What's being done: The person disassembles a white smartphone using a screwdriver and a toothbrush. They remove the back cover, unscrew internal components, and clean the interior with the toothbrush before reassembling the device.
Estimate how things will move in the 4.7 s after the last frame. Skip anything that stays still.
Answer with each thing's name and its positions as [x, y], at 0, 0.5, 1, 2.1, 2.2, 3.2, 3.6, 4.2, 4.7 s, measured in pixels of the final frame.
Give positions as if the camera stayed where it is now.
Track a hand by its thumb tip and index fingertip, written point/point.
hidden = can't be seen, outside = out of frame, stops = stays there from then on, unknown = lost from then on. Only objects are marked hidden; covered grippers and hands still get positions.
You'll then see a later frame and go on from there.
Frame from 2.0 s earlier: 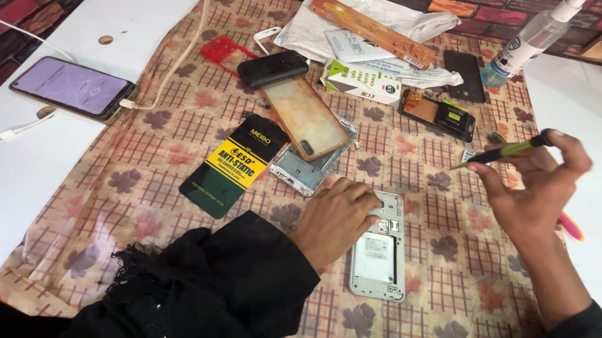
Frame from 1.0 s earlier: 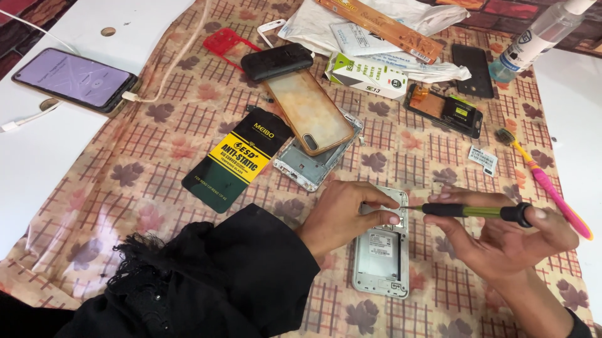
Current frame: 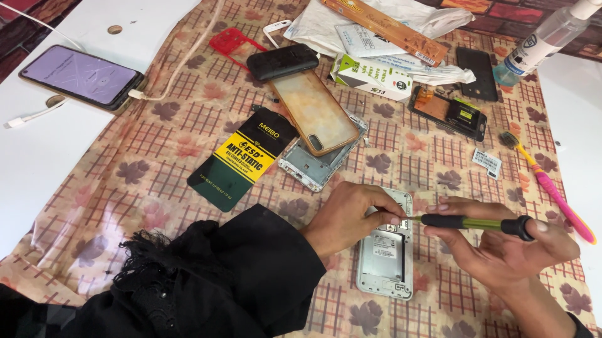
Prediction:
green and black screwdriver: [473, 223] [451, 253] [418, 280] [404, 290] [410, 290] [404, 276] [400, 276] [404, 286] [404, 279]
left hand: [397, 221]/[402, 213] [396, 191]/[394, 190] [397, 192]/[387, 196] [399, 194]/[388, 198] [400, 194]/[391, 198] [396, 192]/[392, 203] stops
right hand: [435, 221]/[497, 217] [424, 259]/[481, 236] [396, 293]/[439, 263] [399, 307]/[404, 278] [391, 308]/[419, 277] [396, 306]/[430, 269] [396, 294]/[424, 264] [399, 298]/[426, 269] [402, 304]/[428, 272]

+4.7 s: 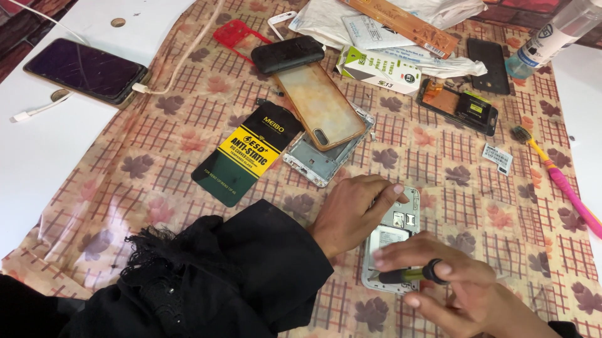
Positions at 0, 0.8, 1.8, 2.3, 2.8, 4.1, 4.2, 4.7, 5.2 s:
green and black screwdriver: [409, 275] [409, 275] [510, 153] [496, 203] [495, 205] [429, 274] [429, 276] [426, 279] [428, 287]
left hand: [399, 189]/[398, 202] [399, 190]/[398, 203] [401, 189]/[399, 202] [415, 225]/[412, 214] [409, 222]/[414, 216] [403, 186]/[402, 196] stops
right hand: [407, 300]/[434, 269] [392, 294]/[390, 267] [478, 171]/[551, 135] [452, 216]/[521, 178] [451, 217]/[532, 187] [414, 293]/[459, 252] [416, 294]/[456, 255] [428, 299]/[456, 265] [422, 309]/[449, 268]

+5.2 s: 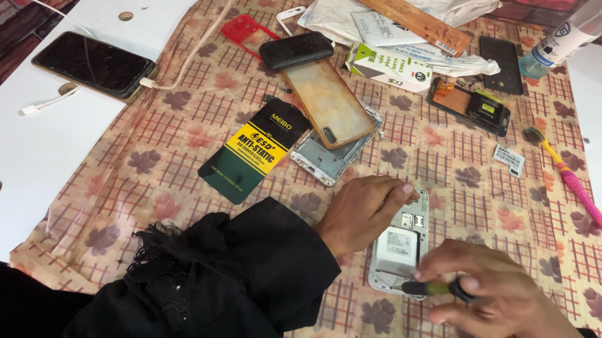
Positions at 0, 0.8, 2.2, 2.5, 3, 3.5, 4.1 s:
green and black screwdriver: [434, 289] [429, 285] [517, 155] [501, 164] [501, 165] [531, 190] [517, 208]
left hand: [409, 187]/[407, 200] [407, 186]/[405, 199] [405, 188]/[405, 200] [406, 188]/[406, 200] [408, 188]/[408, 200] [424, 234]/[433, 204] [422, 232]/[422, 223]
right hand: [427, 310]/[456, 271] [417, 307]/[449, 268] [498, 164]/[554, 138] [480, 176]/[534, 148] [481, 175]/[529, 144] [488, 205]/[578, 174] [478, 214]/[515, 182]

